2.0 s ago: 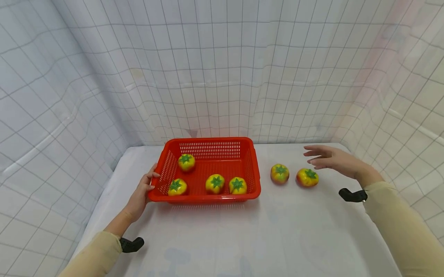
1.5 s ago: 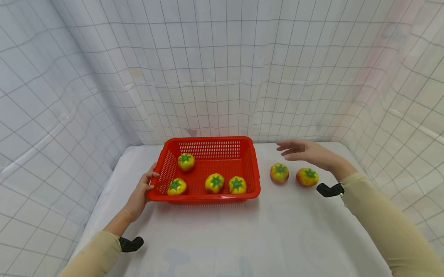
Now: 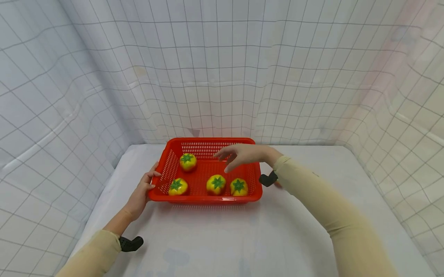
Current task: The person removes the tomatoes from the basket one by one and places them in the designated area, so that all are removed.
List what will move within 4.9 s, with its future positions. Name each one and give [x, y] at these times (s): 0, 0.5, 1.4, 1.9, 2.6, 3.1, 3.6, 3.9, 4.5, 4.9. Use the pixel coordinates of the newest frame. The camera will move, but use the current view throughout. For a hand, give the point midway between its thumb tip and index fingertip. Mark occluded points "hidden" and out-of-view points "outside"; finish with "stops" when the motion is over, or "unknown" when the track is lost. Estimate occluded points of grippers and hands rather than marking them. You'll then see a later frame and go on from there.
yellow-red tomato with green top: [216, 185] [216, 185] [216, 185] [216, 185] [215, 185] [213, 185] [213, 184] [212, 180] [215, 169] [221, 164]
right hand: [213, 165] [211, 171] [210, 174] [209, 180] [209, 184] [207, 184] [206, 183] [205, 180] [209, 169] [215, 163]

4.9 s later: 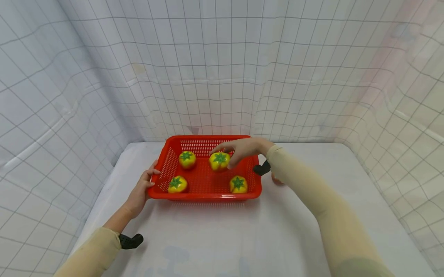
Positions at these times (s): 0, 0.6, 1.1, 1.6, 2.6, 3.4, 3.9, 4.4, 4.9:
yellow-red tomato with green top: [220, 162] [234, 155] [246, 153] [265, 151] [298, 153] [321, 158] [332, 163] [337, 172] [336, 174]
right hand: [214, 161] [228, 154] [241, 152] [258, 150] [291, 152] [313, 156] [324, 162] [330, 170] [329, 173]

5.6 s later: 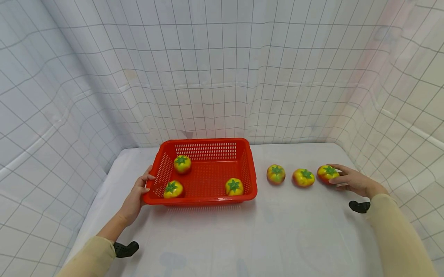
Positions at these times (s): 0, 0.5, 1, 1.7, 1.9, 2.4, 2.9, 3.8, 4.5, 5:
right hand: [321, 173] [321, 174] [321, 174] [332, 167] [333, 165] [319, 156] [290, 158] [255, 161] [231, 165] [223, 169]

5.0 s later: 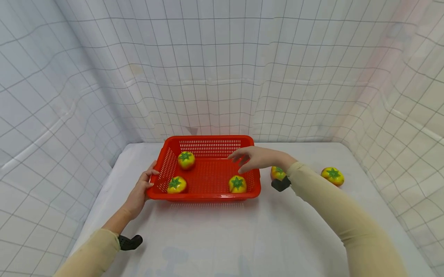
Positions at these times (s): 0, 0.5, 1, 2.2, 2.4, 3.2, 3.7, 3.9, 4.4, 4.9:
yellow-red tomato with green top: [237, 185] [237, 185] [237, 185] [233, 185] [230, 186] [230, 185] [229, 185] [228, 185] [227, 186] [226, 181]
right hand: [227, 166] [225, 168] [231, 176] [225, 186] [223, 186] [221, 177] [222, 183] [221, 184] [221, 187] [220, 181]

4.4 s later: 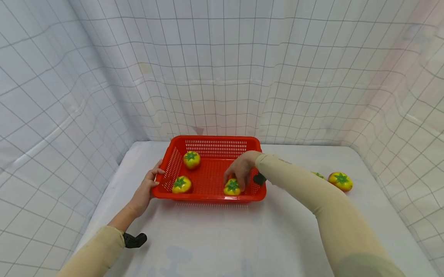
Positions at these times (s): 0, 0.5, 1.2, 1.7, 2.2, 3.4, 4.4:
yellow-red tomato with green top: [232, 187] [231, 182] [234, 173] [239, 168] [249, 164] [290, 173] [294, 189]
right hand: [226, 188] [225, 182] [227, 173] [233, 168] [243, 164] [285, 172] [288, 189]

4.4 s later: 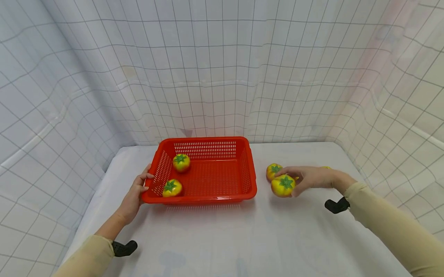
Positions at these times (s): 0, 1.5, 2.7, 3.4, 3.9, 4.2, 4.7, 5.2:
yellow-red tomato with green top: [283, 185] [280, 204] stops
right hand: [278, 186] [274, 202] [274, 203] [275, 203] [279, 200] [283, 194] [285, 183] [271, 170]

